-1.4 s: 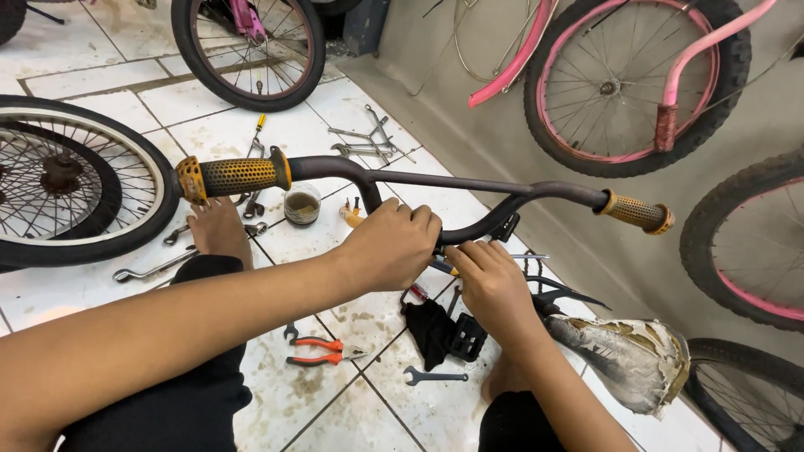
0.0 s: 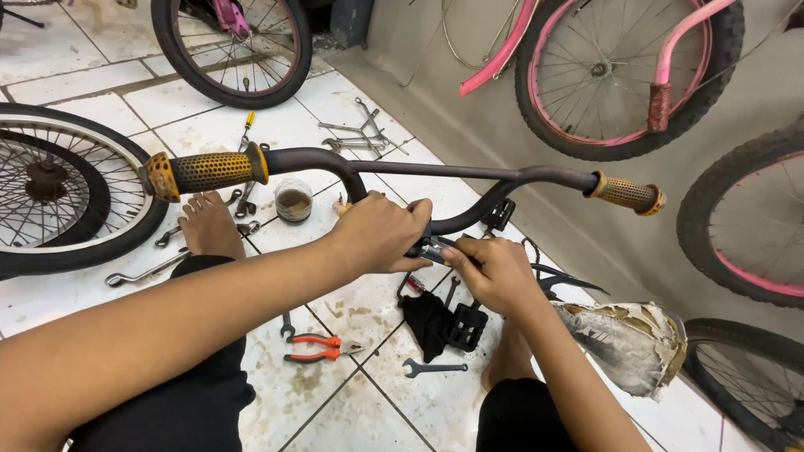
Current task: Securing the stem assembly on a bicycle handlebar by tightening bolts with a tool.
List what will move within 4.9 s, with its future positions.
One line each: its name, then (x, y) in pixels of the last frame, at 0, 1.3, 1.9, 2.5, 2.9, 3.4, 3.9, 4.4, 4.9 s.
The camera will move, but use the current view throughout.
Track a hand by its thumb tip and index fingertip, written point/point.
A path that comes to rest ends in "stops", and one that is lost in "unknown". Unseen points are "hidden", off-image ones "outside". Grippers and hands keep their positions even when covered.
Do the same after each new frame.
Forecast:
silver hex key: (442, 245) (457, 244) (464, 246) (443, 253) (439, 248) (432, 253) (439, 247) (445, 232) (441, 218)
left hand: (430, 260)/(410, 223) (520, 216)/(488, 161) (526, 189)/(480, 187) (499, 180)/(460, 174) (505, 181)/(454, 179) (518, 200)/(474, 190) (464, 188)/(501, 152) (416, 256)/(393, 211) (419, 265)/(394, 230)
right hand: (445, 247)/(458, 274) (447, 246)/(466, 281) (452, 252)/(458, 288) (438, 263)/(451, 296) (431, 251)/(459, 296) (432, 255)/(446, 304) (441, 256)/(432, 255) (462, 234)/(448, 234) (455, 228)/(441, 223)

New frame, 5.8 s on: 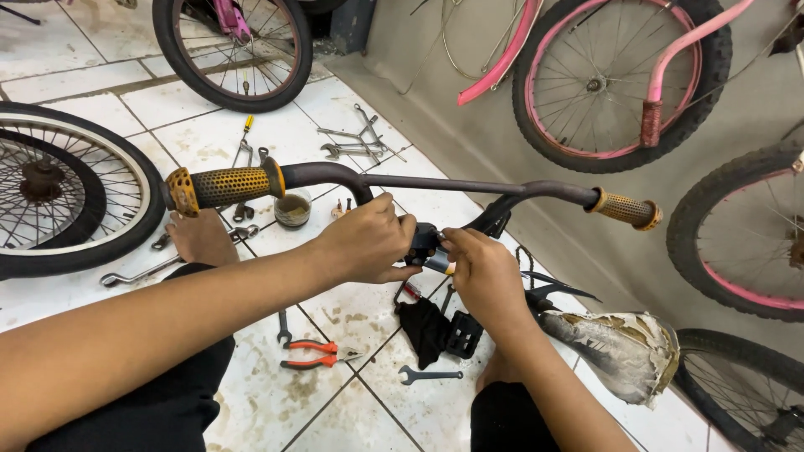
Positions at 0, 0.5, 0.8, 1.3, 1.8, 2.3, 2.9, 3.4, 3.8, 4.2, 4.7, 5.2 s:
silver hex key: (441, 237) (441, 234) (451, 241) (449, 238) (450, 237) (444, 236) (441, 234) (445, 236) (467, 219) (426, 228) stops
left hand: (416, 270)/(391, 235) (422, 262)/(395, 237) (427, 266)/(409, 203) (421, 264)/(400, 223) (407, 262)/(401, 230) (468, 204)/(413, 193) (467, 192)/(419, 189) (443, 190)/(438, 166) (375, 299)/(401, 300) (396, 253)/(390, 220) (398, 226)/(403, 221) (400, 226)/(411, 215)
right hand: (461, 247)/(443, 234) (447, 240)/(441, 242) (464, 248)/(480, 276) (465, 244)/(480, 280) (465, 244)/(474, 273) (451, 240)/(470, 267) (444, 239)/(454, 281) (453, 246)/(444, 238) (478, 236)/(465, 236) (442, 238)/(428, 235) (445, 236)/(427, 233) (442, 236)/(427, 228)

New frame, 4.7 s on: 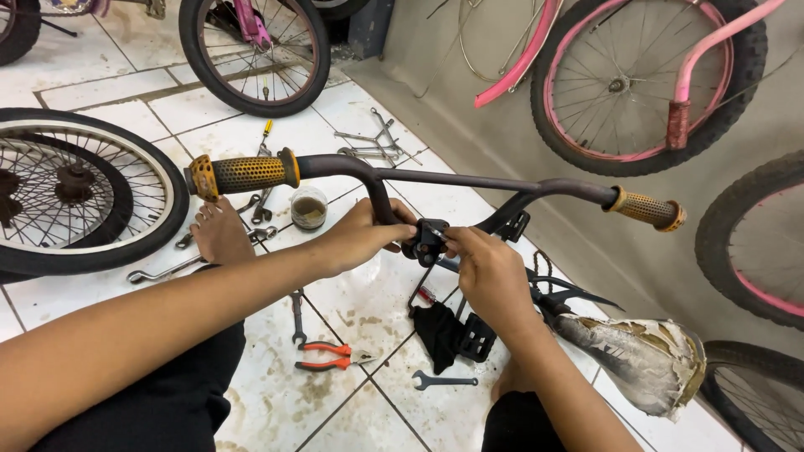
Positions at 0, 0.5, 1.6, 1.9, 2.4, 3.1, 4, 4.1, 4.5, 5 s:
silver hex key: (440, 235) (439, 229) (446, 241) (442, 238) (459, 249) (443, 240) (450, 245) stops
left hand: (414, 231)/(419, 227) (417, 231)/(427, 220) (441, 227)/(428, 220) (425, 199)/(422, 224) (464, 246)/(451, 223) (443, 191)/(380, 178) (439, 189)/(383, 182) stops
right hand: (462, 242)/(444, 238) (459, 242)/(444, 233) (451, 249)/(450, 269) (454, 248)/(465, 289) (452, 249)/(460, 281) (457, 253)/(463, 278) (421, 269)/(469, 284) (421, 269)/(465, 279) (419, 271)/(464, 278) (425, 274)/(460, 285)

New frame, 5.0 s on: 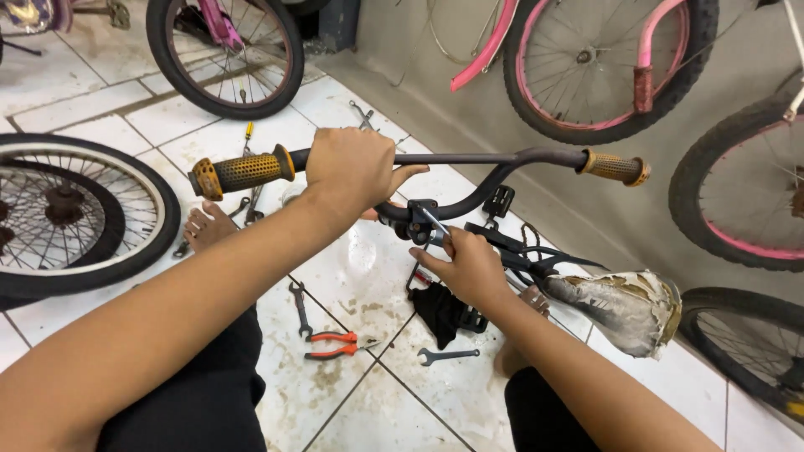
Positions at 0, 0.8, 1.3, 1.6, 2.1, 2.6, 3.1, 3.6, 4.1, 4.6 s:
left hand: (419, 171)/(366, 170) (378, 153)/(380, 146) (439, 179)/(393, 191) (434, 167)/(431, 136) (455, 170)/(400, 168) (455, 168)/(406, 169) (402, 211)/(430, 196) (396, 238)/(400, 198) (401, 213)/(401, 204) (402, 212)/(399, 205)
right hand: (416, 251)/(450, 257) (413, 250)/(446, 262) (425, 247)/(446, 264) (456, 238)/(440, 251) (440, 241)/(454, 267) (422, 261)/(425, 282) (427, 255)/(423, 230) (433, 248)/(431, 229) (454, 257)/(438, 235) (459, 263)/(434, 236)

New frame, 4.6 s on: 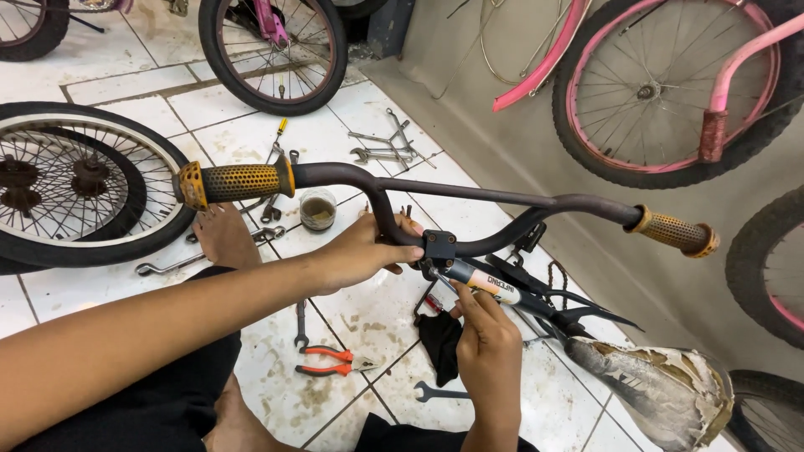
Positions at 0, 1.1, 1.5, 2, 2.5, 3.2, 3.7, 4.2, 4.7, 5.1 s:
silver hex key: (447, 280) (454, 275) (441, 268) (439, 268) (446, 267) (459, 271) (458, 290) (458, 308) (454, 282) (436, 274)
bicycle handlebar with yellow grips: (457, 191) (454, 192) (453, 192) (453, 190) (451, 187) (450, 188) (446, 188) (438, 191) (447, 183) (454, 191)
left hand: (421, 251)/(419, 242) (440, 271)/(411, 248) (430, 233)/(420, 248) (425, 226)/(420, 248) (416, 280)/(372, 305) (562, 239)/(498, 220) (555, 232)/(504, 212) (550, 237)/(495, 220) (556, 217)/(502, 205) (439, 234)/(438, 182)
right hand: (476, 317)/(453, 282) (494, 300)/(460, 271) (451, 276)/(437, 284) (461, 273)/(443, 285) (444, 272)/(458, 280) (469, 257)/(476, 294) (463, 276)/(473, 303) (449, 304)/(453, 312) (453, 294)/(467, 315) (434, 281)/(439, 281)

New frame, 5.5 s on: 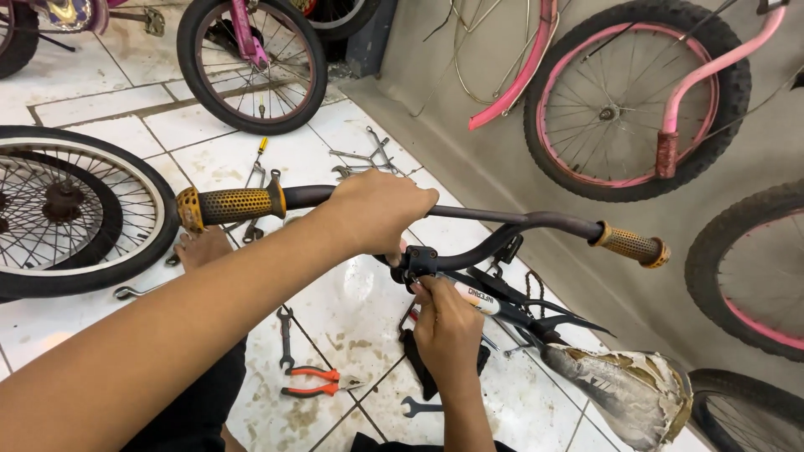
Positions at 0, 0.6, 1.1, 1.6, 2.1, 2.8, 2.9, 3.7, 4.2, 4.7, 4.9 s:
silver hex key: (418, 281) (423, 254) (423, 256) (422, 258) (423, 257) (456, 268) (455, 267) (461, 268) (473, 271) (457, 298) (461, 298)
left hand: (391, 252)/(406, 216) (381, 248)/(416, 197) (383, 262)/(416, 201) (380, 259)/(416, 204) (393, 253)/(414, 211) (435, 254)/(416, 214) (431, 256)/(415, 214) (500, 223)/(482, 222) (530, 228)/(490, 218) (534, 243)/(497, 226) (532, 234)/(494, 231)
right hand: (427, 284)/(421, 288) (435, 262)/(427, 259) (431, 265)/(424, 261) (437, 264)/(427, 251) (424, 254)/(420, 252) (464, 269)/(475, 273) (465, 271)/(475, 274) (452, 270)/(468, 282) (462, 267)/(471, 281) (451, 301)/(459, 312) (455, 305)/(463, 309)

